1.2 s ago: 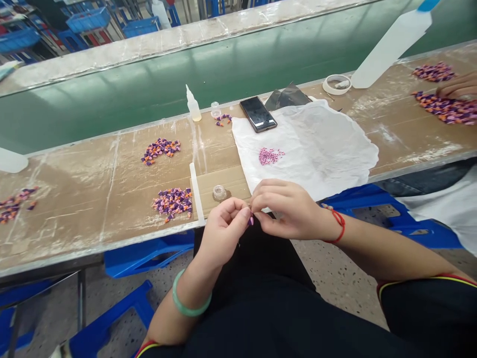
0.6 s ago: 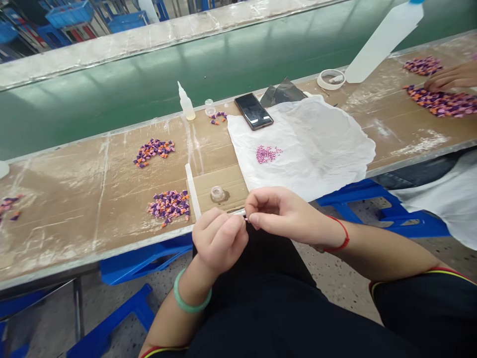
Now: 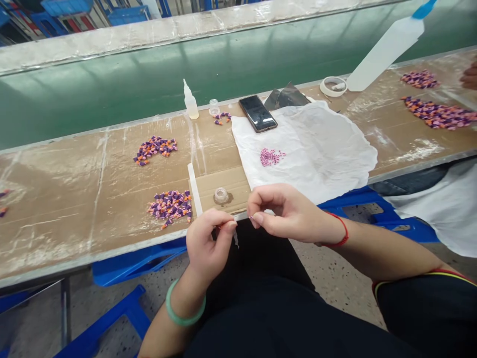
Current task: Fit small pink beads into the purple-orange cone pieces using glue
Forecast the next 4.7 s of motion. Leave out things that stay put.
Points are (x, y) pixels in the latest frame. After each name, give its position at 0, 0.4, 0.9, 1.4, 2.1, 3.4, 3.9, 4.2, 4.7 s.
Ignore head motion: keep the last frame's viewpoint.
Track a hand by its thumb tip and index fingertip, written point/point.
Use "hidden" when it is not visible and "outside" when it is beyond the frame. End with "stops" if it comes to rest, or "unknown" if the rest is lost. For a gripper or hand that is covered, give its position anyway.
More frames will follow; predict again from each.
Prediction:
purple-orange cone piece: (234, 220) (224, 220) (221, 219) (210, 219) (231, 225) (220, 213) hidden hidden hidden
small pink bead: hidden hidden hidden (221, 213) (238, 221) hidden hidden hidden hidden
left hand: (231, 218)/(233, 225) (229, 219)/(230, 221) (226, 219)/(226, 219) (212, 222)/(210, 220) (236, 228)/(230, 224) (222, 211)/(219, 211) (172, 188)/(172, 184) (142, 167)/(145, 165) (157, 166)/(152, 162)
right hand: (253, 218)/(258, 222) (232, 189)/(236, 188) (223, 190)/(229, 189) (225, 214)/(230, 217) (247, 220)/(247, 229) (235, 195)/(237, 199) (258, 162)/(261, 172) (266, 158)/(266, 172) (284, 158)/(282, 163)

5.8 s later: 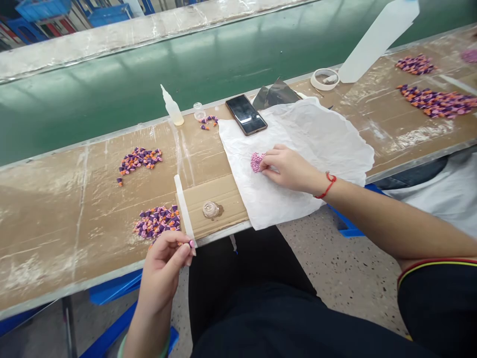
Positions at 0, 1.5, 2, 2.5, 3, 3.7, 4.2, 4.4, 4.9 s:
purple-orange cone piece: (192, 245) (269, 252) (261, 252) (256, 243) (248, 242) (230, 243) (201, 245) (199, 246) (178, 251)
small pink bead: hidden (261, 210) (258, 219) (254, 227) (251, 231) (240, 226) (220, 227) (213, 228) (196, 229)
left hand: (192, 243)/(190, 242) (268, 238)/(265, 208) (268, 239)/(261, 228) (261, 232)/(254, 234) (248, 231)/(245, 241) (231, 239)/(229, 241) (205, 247)/(203, 244) (204, 248)/(201, 246) (180, 258)/(180, 253)
right hand: (263, 169)/(263, 175) (265, 211)/(269, 218) (268, 224)/(257, 234) (253, 231)/(255, 233) (254, 227)/(256, 236) (242, 223)/(248, 232) (212, 204)/(218, 206) (211, 205)/(217, 206) (194, 227)/(203, 230)

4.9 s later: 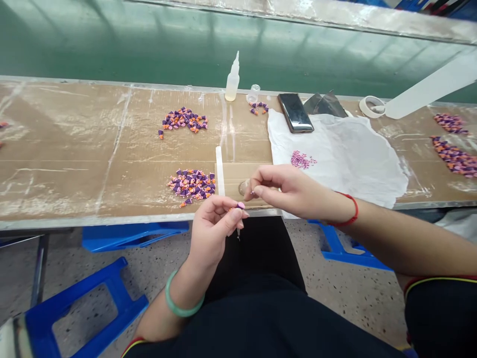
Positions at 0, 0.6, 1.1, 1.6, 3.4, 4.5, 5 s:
purple-orange cone piece: (240, 206) (278, 229) (291, 231) (296, 230) hidden hidden hidden
purple-orange cone piece: hidden hidden hidden hidden (171, 130) (269, 249) (268, 236)
small pink bead: (252, 193) (283, 223) (294, 227) hidden hidden hidden hidden
left hand: (247, 211)/(237, 209) (286, 236)/(272, 234) (304, 239)/(284, 236) (314, 239)/(287, 234) (180, 128)/(170, 133) (271, 250)/(268, 250) (272, 235)/(266, 237)
right hand: (252, 190)/(258, 196) (285, 221)/(295, 231) (299, 225)/(308, 241) (298, 225)/(303, 240) (328, 162)/(321, 169) (307, 162)/(309, 158) (327, 163)/(322, 158)

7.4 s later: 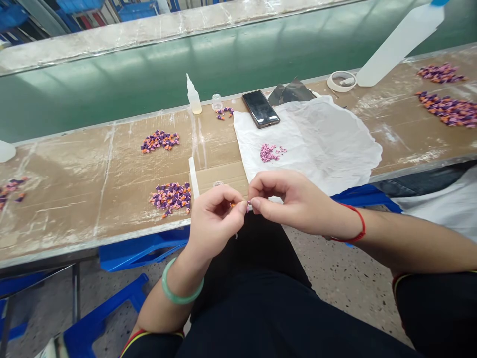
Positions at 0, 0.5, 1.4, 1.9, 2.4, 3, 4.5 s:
purple-orange cone piece: (246, 207) (226, 205) (211, 218) (193, 212) (207, 220) (221, 219) (220, 216)
small pink bead: (250, 204) (238, 198) (216, 197) (206, 196) (217, 215) (228, 216) hidden
left hand: (247, 203)/(243, 213) (225, 200)/(225, 204) (215, 221)/(213, 220) (195, 214)/(195, 211) (212, 224)/(205, 218) (226, 223)/(219, 218) (208, 214)/(213, 215)
right hand: (254, 203)/(257, 210) (244, 198)/(247, 204) (220, 185)/(228, 185) (209, 197)/(215, 197) (224, 215)/(225, 220) (233, 219)/(240, 224) (255, 199)/(251, 208)

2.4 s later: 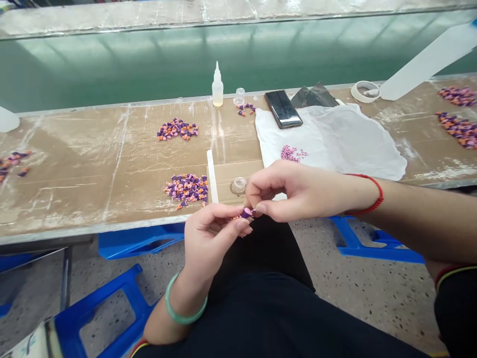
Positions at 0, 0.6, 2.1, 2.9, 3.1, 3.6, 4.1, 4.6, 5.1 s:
purple-orange cone piece: (247, 214) (262, 215) (257, 211) hidden hidden hidden hidden hidden hidden
purple-orange cone piece: hidden hidden hidden hidden hidden (171, 131) (222, 183) (239, 207) (245, 215)
small pink bead: (254, 210) (267, 212) hidden hidden hidden hidden hidden hidden hidden
left hand: (252, 219)/(244, 212) (269, 220)/(258, 213) (241, 208)/(253, 209) (183, 141)/(185, 137) (185, 140)/(188, 138) (174, 118)/(169, 130) (226, 180)/(213, 181) (241, 201)/(233, 208) (247, 208)/(241, 217)
right hand: (262, 211)/(263, 216) (274, 216)/(281, 222) (299, 197)/(295, 206) (304, 170)/(294, 177) (304, 171)/(293, 177) (317, 167)/(308, 171) (297, 165)/(291, 166) (297, 166)/(295, 168) (290, 166)/(290, 171)

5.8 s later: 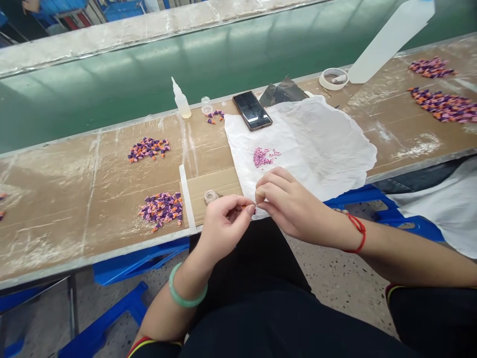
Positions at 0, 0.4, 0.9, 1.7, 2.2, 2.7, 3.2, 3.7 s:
purple-orange cone piece: hidden hidden (249, 219) (217, 229) (211, 230) (188, 225) (193, 247) (206, 246)
small pink bead: (256, 206) (255, 211) (254, 213) hidden hidden (200, 205) (204, 237) (213, 241)
left hand: (253, 206)/(256, 213) (255, 211)/(255, 220) (252, 215)/(249, 223) (225, 230)/(222, 229) (218, 233)/(215, 230) (189, 230)/(189, 227) (196, 257)/(192, 250) (209, 256)/(203, 248)
right hand: (260, 200)/(262, 212) (262, 206)/(260, 217) (259, 212)/(262, 217) (220, 195)/(227, 202) (215, 194)/(218, 196) (201, 205)/(207, 208) (206, 237)/(212, 243) (218, 239)/(220, 248)

